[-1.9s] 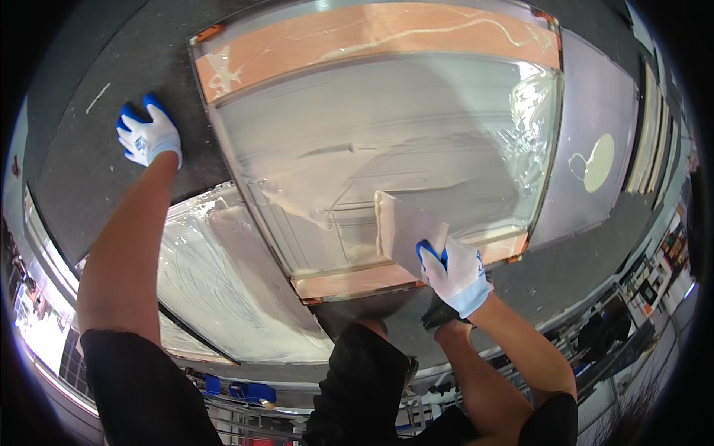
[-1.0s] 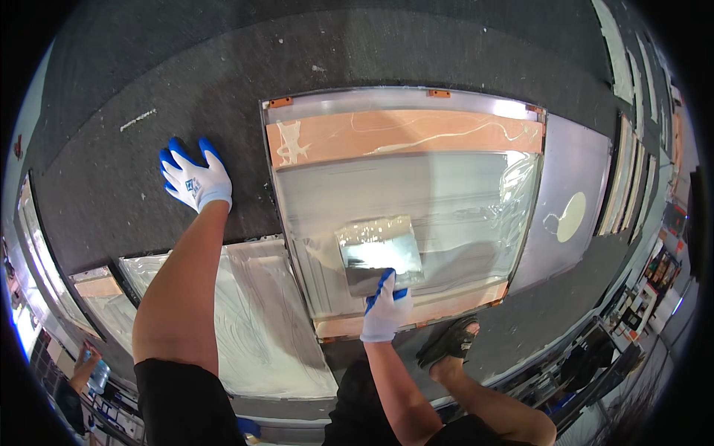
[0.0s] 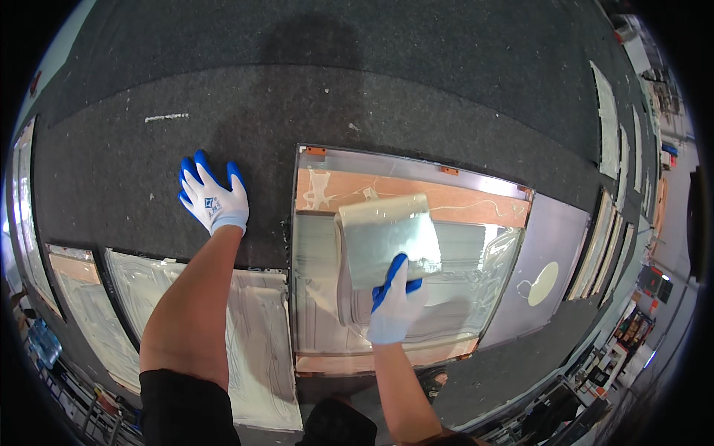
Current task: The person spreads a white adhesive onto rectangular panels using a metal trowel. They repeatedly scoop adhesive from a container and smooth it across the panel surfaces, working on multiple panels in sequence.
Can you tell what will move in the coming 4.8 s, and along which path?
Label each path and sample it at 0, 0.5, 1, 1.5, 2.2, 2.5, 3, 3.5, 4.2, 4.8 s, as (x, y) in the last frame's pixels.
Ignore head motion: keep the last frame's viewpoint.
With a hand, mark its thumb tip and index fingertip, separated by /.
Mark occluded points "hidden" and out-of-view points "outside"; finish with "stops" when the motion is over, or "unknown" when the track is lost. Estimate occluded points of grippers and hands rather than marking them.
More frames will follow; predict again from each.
flat rectangular metal trowel: (389, 240) (390, 210) (506, 217) (505, 260) (507, 263) (493, 260) (485, 250) (522, 221) (514, 206) (497, 196)
left hand: (229, 167)/(197, 154) (228, 167)/(197, 153) (221, 166)/(194, 153) (218, 165)/(193, 151) stops
right hand: (404, 258)/(392, 272) (405, 218)/(393, 222) (523, 223)/(515, 230) (520, 264)/(513, 272) (527, 268)/(517, 274) (515, 265)/(506, 268) (502, 263)/(493, 267) (537, 227)/(530, 242) (532, 210)/(524, 221) (515, 197)/(503, 207)

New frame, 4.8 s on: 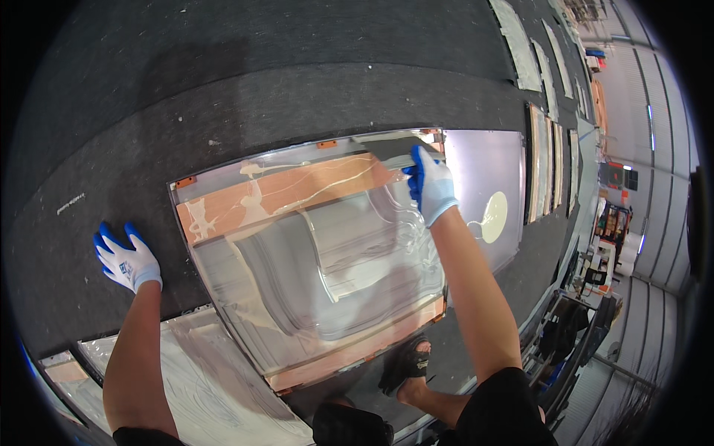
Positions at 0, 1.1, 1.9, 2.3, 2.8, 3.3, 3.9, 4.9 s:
flat rectangular metal trowel: (396, 149) (450, 171) (392, 178) (263, 193) (200, 214) (213, 220) (327, 190) (288, 279)
right hand: (417, 144)/(408, 158) (455, 171)/(468, 192) (405, 174)/(406, 162) (260, 238)/(262, 242) (209, 261)/(213, 262) (218, 225)/(257, 244) (344, 183)/(371, 201) (305, 295)/(299, 316)

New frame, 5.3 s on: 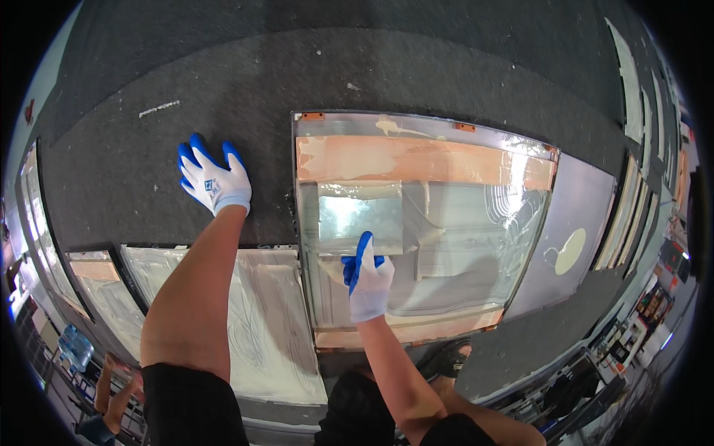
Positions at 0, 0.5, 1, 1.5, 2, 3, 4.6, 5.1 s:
flat rectangular metal trowel: (360, 219) (365, 200) (388, 165) (483, 170) (535, 175) (479, 276) (477, 322) (469, 317)
right hand: (371, 235)/(354, 262) (379, 219)/(362, 251) (409, 168)/(399, 198) (514, 167)/(500, 181) (552, 178)/(542, 194) (475, 295)/(455, 305) (490, 323)/(482, 335) (477, 323)/(463, 333)

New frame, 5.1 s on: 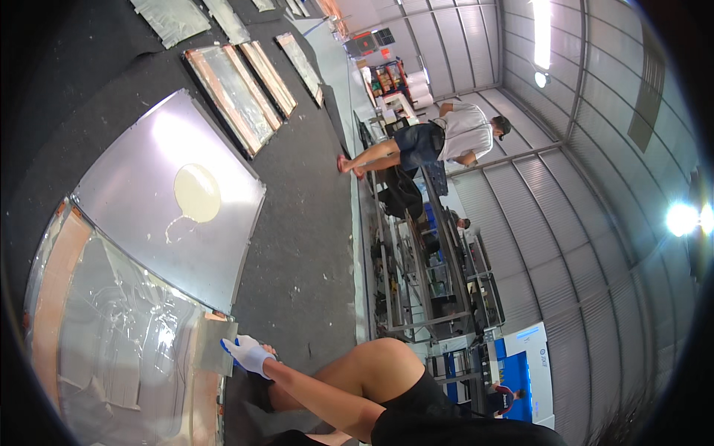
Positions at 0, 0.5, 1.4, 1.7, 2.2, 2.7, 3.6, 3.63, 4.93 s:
flat rectangular metal trowel: (214, 346) (208, 340) (128, 276) (97, 266) (53, 286) (70, 236) (57, 270) (57, 274) hidden
right hand: (221, 341)/(233, 353) (219, 342)/(224, 343) (142, 266)/(154, 281) (109, 253)/(120, 270) (52, 275)/(67, 292) (72, 222)/(81, 235) (55, 253)/(66, 269) (56, 260)/(67, 274) unknown

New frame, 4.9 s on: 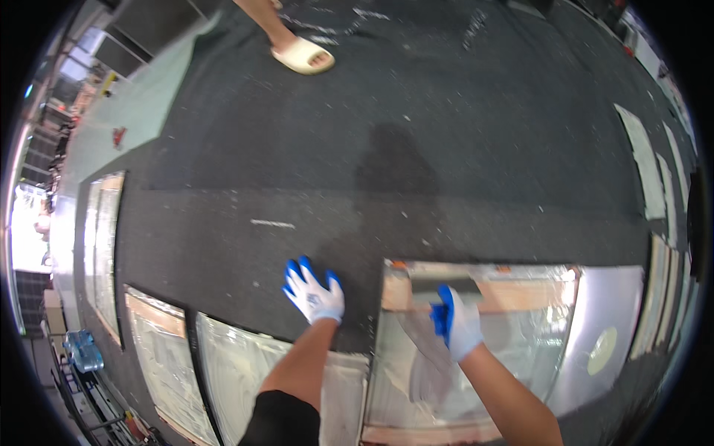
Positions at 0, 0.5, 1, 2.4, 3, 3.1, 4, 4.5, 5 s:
flat rectangular metal trowel: (443, 285) (471, 291) (515, 293) (530, 297) (402, 302) (402, 303) (570, 313) (552, 311) (535, 386)
right hand: (445, 283)/(435, 300) (471, 290)/(462, 309) (521, 292)/(511, 311) (535, 309)/(541, 314) (399, 328)/(411, 336) (399, 326)/(411, 335) (572, 316)/(573, 321) (561, 313)/(558, 323) (538, 402)/(540, 405)

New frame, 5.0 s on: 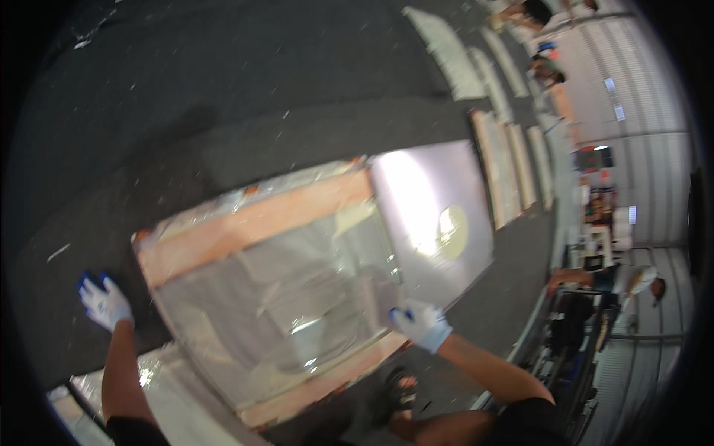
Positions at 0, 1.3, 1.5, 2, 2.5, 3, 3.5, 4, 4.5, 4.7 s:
flat rectangular metal trowel: (379, 299) (368, 212) (322, 214) (340, 172) (372, 213) (353, 271) (322, 296) (320, 326) (321, 326) (328, 331)
left hand: (100, 278)/(82, 276) outside outside outside outside outside outside (284, 440)/(275, 401) (358, 368)/(345, 348) (360, 364)/(342, 346)
right hand: (394, 314)/(402, 315) (372, 216)/(373, 208) (334, 225)/(334, 213) (341, 166)/(339, 148) (379, 226)/(382, 206) (359, 276)/(365, 259) (332, 301)/(343, 289) (337, 335)/(342, 327) (349, 335)/(347, 335) (354, 342)/(351, 334)

